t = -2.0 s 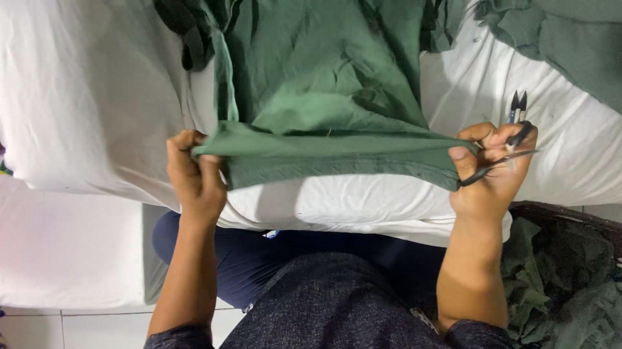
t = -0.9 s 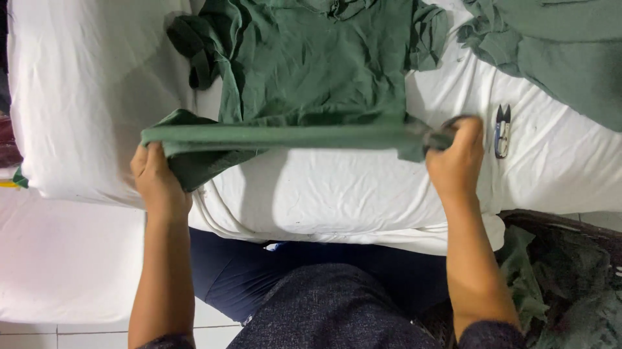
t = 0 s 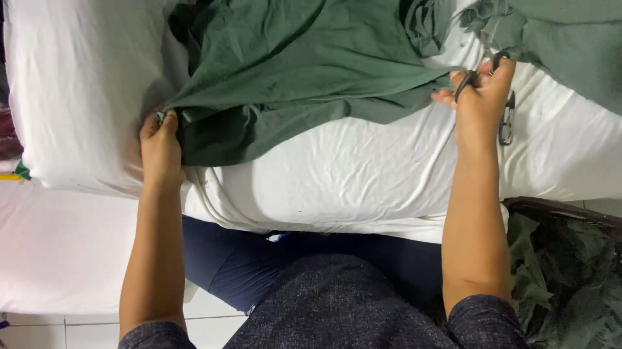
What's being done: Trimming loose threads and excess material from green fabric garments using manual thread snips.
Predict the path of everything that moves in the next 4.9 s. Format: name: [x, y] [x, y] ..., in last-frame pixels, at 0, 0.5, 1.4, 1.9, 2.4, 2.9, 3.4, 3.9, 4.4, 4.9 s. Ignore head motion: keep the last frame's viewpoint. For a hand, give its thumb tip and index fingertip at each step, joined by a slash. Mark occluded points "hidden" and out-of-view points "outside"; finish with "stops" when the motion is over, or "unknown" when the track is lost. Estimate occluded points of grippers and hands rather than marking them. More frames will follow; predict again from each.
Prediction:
green T-shirt: [301, 63] [294, 73] [277, 83] [276, 80] [277, 82] [277, 78] [275, 82] [277, 82] [286, 76] [306, 80]
black-handled scissors: [482, 70] [376, 147] [365, 164] [329, 101] [397, 138] [344, 108] [394, 167] [376, 165] [417, 155] [473, 164]
left hand: [170, 111]/[174, 104] [275, 149]/[286, 163] [287, 134]/[286, 141] [317, 136]/[303, 127] [312, 141]/[298, 137] [329, 161]/[321, 156] [304, 140]/[296, 136] [307, 146]/[304, 140] [329, 168]/[322, 138] [276, 139]/[286, 129]
right hand: [464, 74]/[486, 65] [350, 141]/[370, 138] [344, 175]/[368, 145] [324, 113]/[345, 91] [378, 137]/[403, 131] [341, 118]/[358, 104] [368, 169]/[397, 141] [345, 169]/[372, 139] [391, 152]/[414, 148] [443, 158]/[466, 159]

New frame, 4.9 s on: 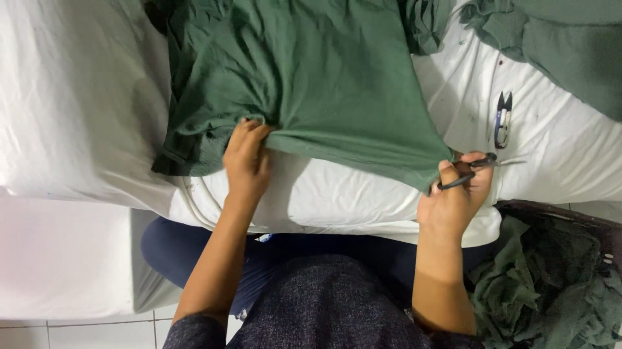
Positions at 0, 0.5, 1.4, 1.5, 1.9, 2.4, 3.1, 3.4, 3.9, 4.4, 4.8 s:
green T-shirt: [296, 78] [284, 81] [289, 93] [287, 91] [287, 96] stops
black-handled scissors: [470, 170] [418, 158] [423, 157] [422, 160] [411, 158] [424, 171] [388, 183] [367, 181] [365, 181] [399, 172] [425, 184]
left hand: [264, 140]/[275, 130] [241, 127]/[244, 118] [367, 167]/[375, 149] [372, 169]/[380, 148] [358, 165]/[361, 164] [344, 164]/[349, 156] [336, 160]/[328, 137] [338, 159]/[329, 139] [342, 161]/[331, 142] [365, 185]/[363, 170] [344, 176]/[333, 136]
right hand: [440, 163]/[463, 164] [398, 152]/[414, 152] [401, 158]/[417, 154] [399, 160]/[415, 155] [385, 160]/[403, 151] [393, 167]/[421, 147] [368, 185]/[390, 186] [357, 191]/[383, 184] [362, 192]/[386, 185] [376, 179]/[394, 176] [397, 183]/[416, 181]

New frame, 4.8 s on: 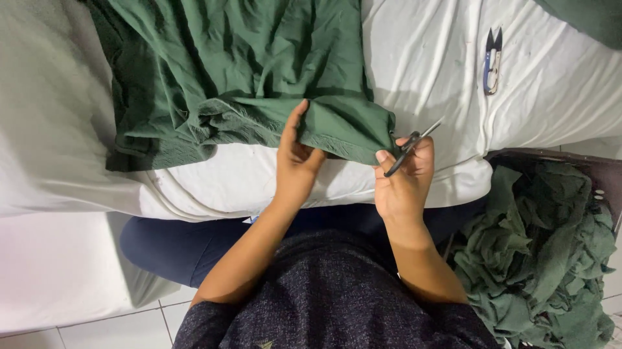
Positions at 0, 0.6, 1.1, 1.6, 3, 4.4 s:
black-handled scissors: [409, 148] [382, 152] [366, 164] [365, 164] [390, 155] [360, 159]
left hand: [322, 149]/[303, 106] [335, 152]/[304, 113] [330, 149]/[302, 113] [329, 150]/[303, 114] [316, 149]/[292, 116] [316, 151]/[269, 117]
right hand: [379, 151]/[400, 146] [360, 156]/[385, 150] [371, 179]/[386, 170] [372, 180]/[388, 170] [367, 153]/[398, 149] [363, 172]/[379, 161]

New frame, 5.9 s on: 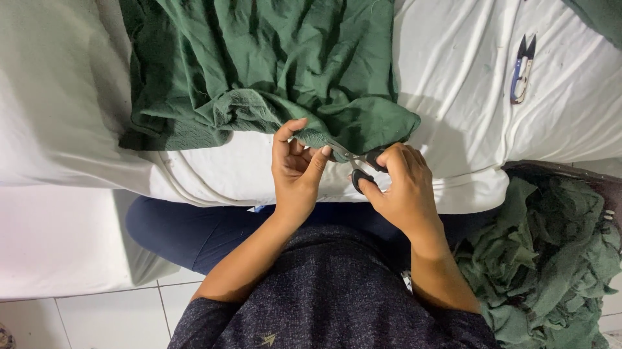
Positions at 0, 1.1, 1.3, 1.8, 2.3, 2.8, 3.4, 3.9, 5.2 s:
green T-shirt: [267, 63] [265, 64] [265, 64] [266, 65] [263, 65] [264, 66] [263, 66] [263, 67] [262, 77]
black-handled scissors: [358, 163] [367, 156] [368, 159] [364, 160] [355, 168] [353, 168] [348, 165] [347, 164] [346, 157]
left hand: [323, 148]/[302, 124] [313, 143]/[273, 117] [312, 141]/[268, 115] [317, 148]/[288, 126] [319, 147]/[297, 127] [319, 148]/[298, 130] [311, 146]/[311, 147] [312, 147]/[316, 149] [311, 152]/[310, 148]
right hand: [358, 179]/[380, 166] [352, 163]/[378, 159] [354, 164]/[379, 160] [354, 169]/[377, 163] [358, 183]/[375, 169] [358, 183]/[373, 172] [351, 174]/[368, 168] [351, 177]/[368, 170] [334, 161]/[360, 157]

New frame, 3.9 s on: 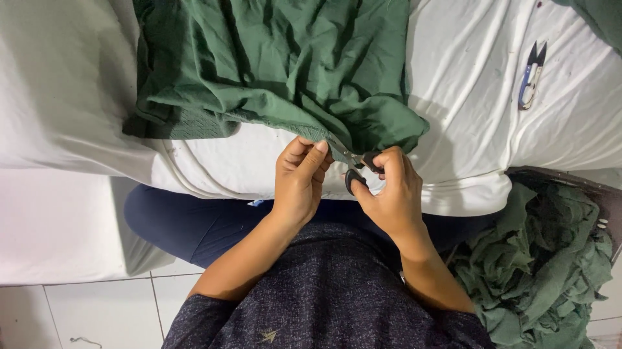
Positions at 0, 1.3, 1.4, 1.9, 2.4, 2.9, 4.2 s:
green T-shirt: [277, 60] [275, 70] stops
black-handled scissors: [356, 163] [355, 156] [360, 156] [361, 149] [345, 162] [350, 165] [370, 146]
left hand: [322, 144]/[326, 146] [320, 149]/[320, 144] [311, 144]/[310, 139] [306, 144]/[304, 141] [306, 146]/[303, 138] [309, 151]/[305, 141] [294, 141]/[294, 136]
right hand: [359, 175]/[377, 170] [343, 159]/[370, 156] [347, 159]/[372, 155] [345, 157]/[376, 157] [352, 178]/[369, 167] [355, 180]/[372, 169] [357, 150]/[382, 146]

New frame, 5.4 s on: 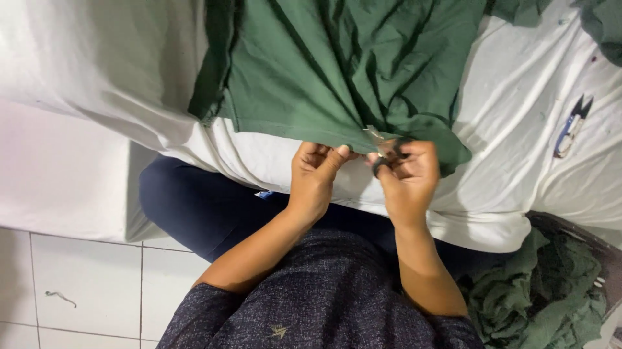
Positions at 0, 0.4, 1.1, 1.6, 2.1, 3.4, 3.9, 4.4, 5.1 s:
green T-shirt: [345, 68] [348, 69] [346, 56] [357, 32] [353, 33] [356, 16] [355, 15] [354, 11] [354, 9]
black-handled scissors: [387, 150] [423, 154] [395, 145] [390, 103] [407, 108] [364, 117] stops
left hand: [345, 148]/[338, 135] [304, 128]/[299, 124] [326, 125]/[319, 122] [343, 95]/[341, 100] [322, 83]/[321, 78] [320, 75]/[322, 58] [322, 80]/[321, 61] [324, 80]/[322, 60] [333, 86]/[328, 66]
right hand: [374, 155]/[403, 150] [406, 150]/[437, 151] [369, 138]/[408, 139] [368, 106]/[398, 105] [383, 106]/[412, 109] [367, 136]/[386, 121] [361, 138]/[380, 124] [361, 138]/[377, 130] [358, 144]/[375, 128]

